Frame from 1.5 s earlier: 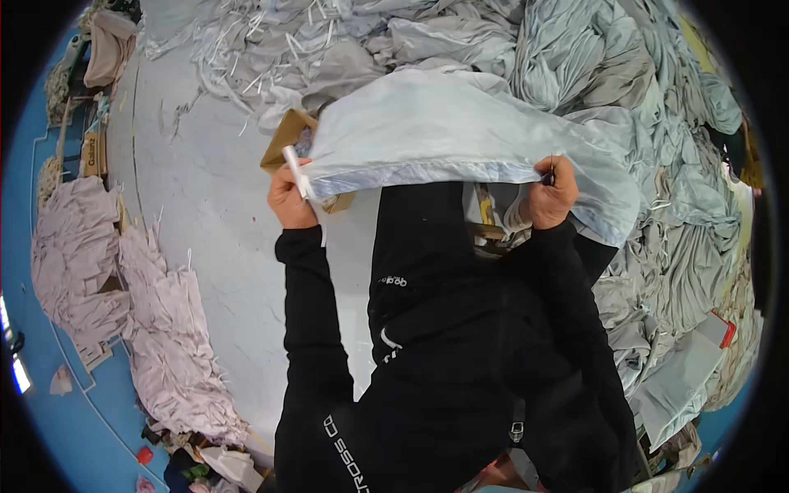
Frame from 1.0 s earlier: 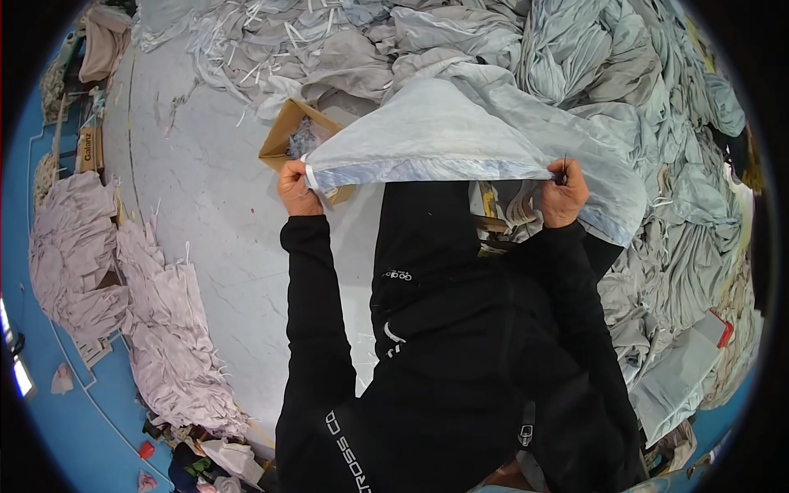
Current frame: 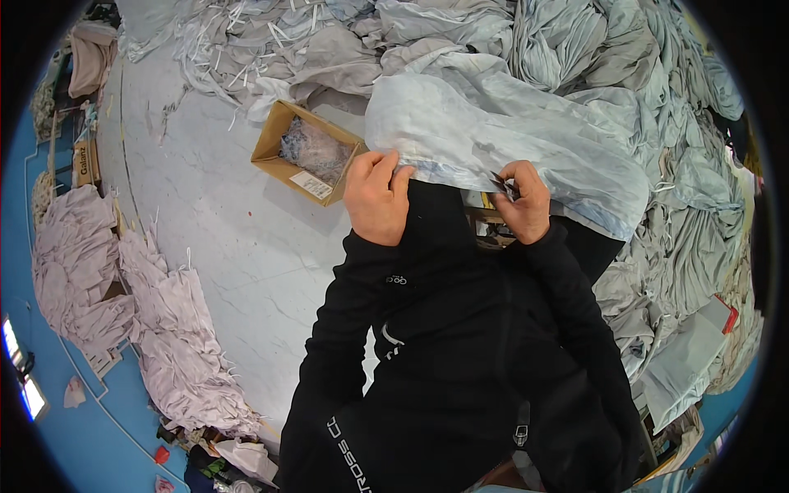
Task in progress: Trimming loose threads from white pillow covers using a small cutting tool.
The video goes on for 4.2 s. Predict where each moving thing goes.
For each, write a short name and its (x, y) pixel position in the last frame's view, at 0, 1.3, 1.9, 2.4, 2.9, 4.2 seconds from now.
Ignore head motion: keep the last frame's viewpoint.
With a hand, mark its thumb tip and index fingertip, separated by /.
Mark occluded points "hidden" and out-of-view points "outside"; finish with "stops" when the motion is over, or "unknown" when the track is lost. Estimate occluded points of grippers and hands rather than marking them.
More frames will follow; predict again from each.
pale blue-white pillow cover: (493, 138) (498, 136) (494, 132) (491, 130) (490, 132) (521, 155)
small black thread snips: (507, 187) (438, 153) (446, 158) (423, 165) (420, 164) (523, 203)
left hand: (405, 171)/(395, 156) (321, 182)/(321, 182) (417, 178)/(399, 152) (417, 180)/(395, 154) (417, 181)/(395, 155) (371, 162)/(383, 143)
right hand: (502, 190)/(506, 178) (438, 164)/(437, 144) (451, 173)/(453, 149) (433, 178)/(428, 155) (431, 176)/(425, 156) (525, 212)/(533, 178)

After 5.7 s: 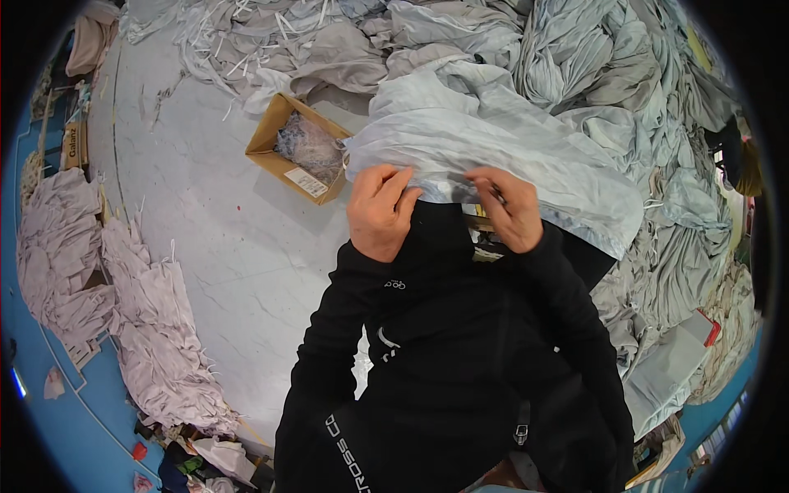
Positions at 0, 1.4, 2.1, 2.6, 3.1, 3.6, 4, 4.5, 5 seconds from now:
small black thread snips: (483, 185) (434, 197) (435, 191) (426, 191) (422, 191) (441, 179) (450, 177) (433, 176) (429, 189)
right hand: (482, 182)/(471, 174) (441, 206)/(441, 183) (442, 199)/(445, 185) (436, 203)/(436, 184) (432, 199)/(433, 183) (445, 190)/(449, 169) (442, 184)/(442, 170) (432, 185)/(430, 175) (427, 201)/(430, 181)

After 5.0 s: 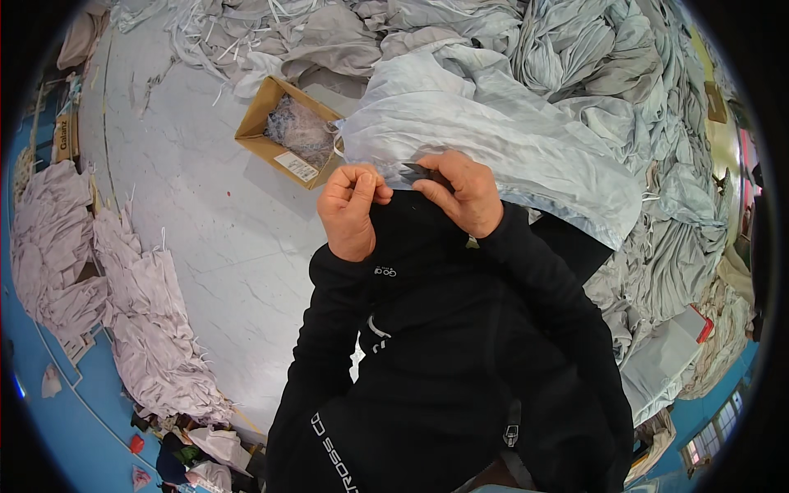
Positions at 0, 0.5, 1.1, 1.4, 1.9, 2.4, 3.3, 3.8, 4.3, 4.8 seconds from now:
pale blue-white pillow cover: (487, 131) (487, 131) (487, 130) (489, 132) (485, 133) (513, 139) (495, 137) stops
small black thread snips: (422, 173) (409, 171) (434, 162) (433, 163) (428, 172) (437, 157) hidden hidden hidden hidden
left hand: (368, 172)/(374, 177) (372, 184)/(377, 191) (399, 174)/(398, 160) (392, 169)/(398, 162) (358, 174)/(354, 169) (400, 170)/(400, 162) (349, 146)/(347, 145) (372, 163)/(373, 163) (363, 174)/(361, 171) (359, 179)/(358, 178)
right hand: (420, 185)/(423, 164) (416, 180)/(421, 163) (430, 172)/(432, 156) (426, 171)/(429, 155) (425, 184)/(434, 163) (438, 171)/(438, 156) (393, 158)/(395, 151) (653, 310)/(625, 329) outside (650, 480)/(649, 484)

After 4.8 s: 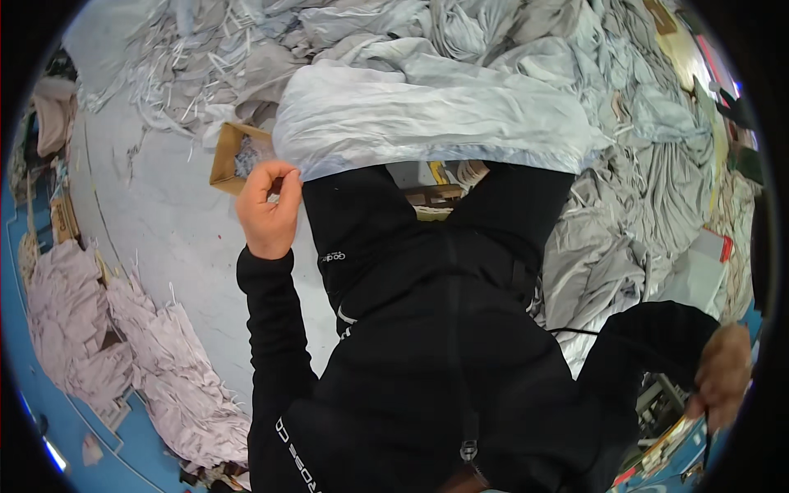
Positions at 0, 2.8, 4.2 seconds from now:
left hand: (290, 179)/(288, 178) (329, 163)/(321, 153) (326, 172)/(324, 172)

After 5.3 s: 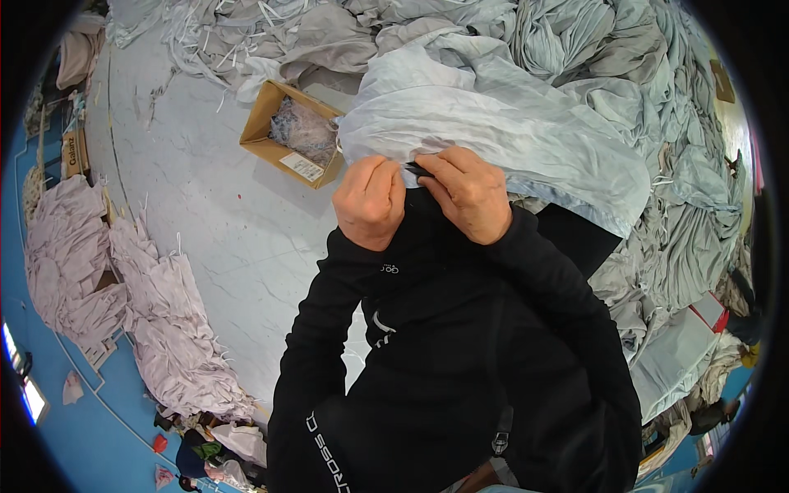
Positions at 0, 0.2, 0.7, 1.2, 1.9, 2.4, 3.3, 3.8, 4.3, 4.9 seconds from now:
pale blue-white pillow cover: (491, 126) (492, 126) (493, 125) (492, 126) (491, 127) (521, 131) (574, 148) (526, 135) (483, 126) (476, 130)
small black thread snips: (418, 170) (418, 170) (417, 170) (416, 171) (411, 172) (411, 164) (412, 152) (433, 168) (411, 174) (461, 166)
left hand: (392, 167)/(395, 161) (387, 170)/(391, 167) (387, 174)/(387, 167) (386, 171)/(388, 167) (386, 176)/(391, 172) (386, 185)/(387, 178) (305, 140)/(292, 133) (386, 168)/(387, 163) (368, 173)/(370, 173) (356, 172)/(349, 155)
right hand: (429, 182)/(424, 159) (429, 181)/(422, 157) (428, 181)/(422, 158) (429, 183)/(422, 159) (424, 182)/(418, 160) (423, 187)/(412, 166) (406, 177)/(412, 153) (435, 183)/(436, 164) (422, 183)/(417, 159) (449, 173)/(452, 149)

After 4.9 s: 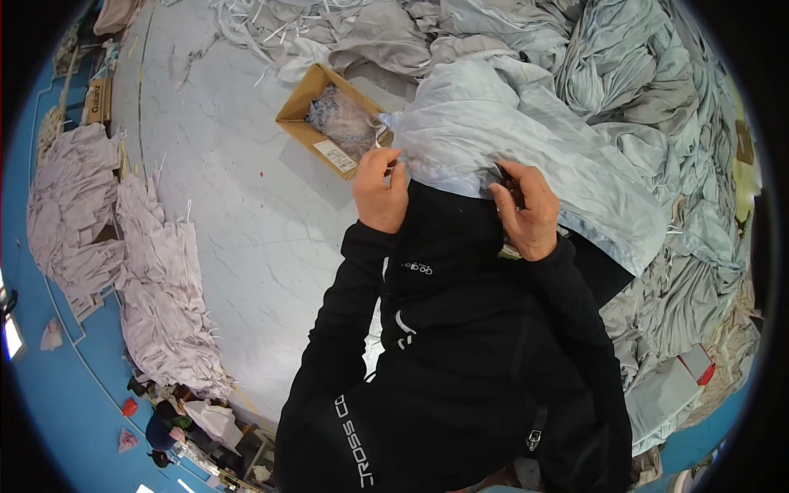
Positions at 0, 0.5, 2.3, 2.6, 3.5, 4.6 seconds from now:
pale blue-white pillow cover: (518, 150) (538, 161) (592, 185) (555, 156) (542, 163) (586, 183)
small black thread snips: (509, 180) (547, 211) (463, 182) (560, 191) (554, 219) hidden
left hand: (401, 167)/(399, 149) (467, 195)/(461, 142) (430, 177)/(452, 171) (483, 192)/(490, 197) (473, 188)/(478, 199) (377, 115)/(403, 125)
right hand: (496, 185)/(504, 163) (536, 217)/(556, 191) (464, 195)/(479, 186) (550, 183)/(552, 179) (540, 208)/(542, 205) (631, 261)/(641, 251)

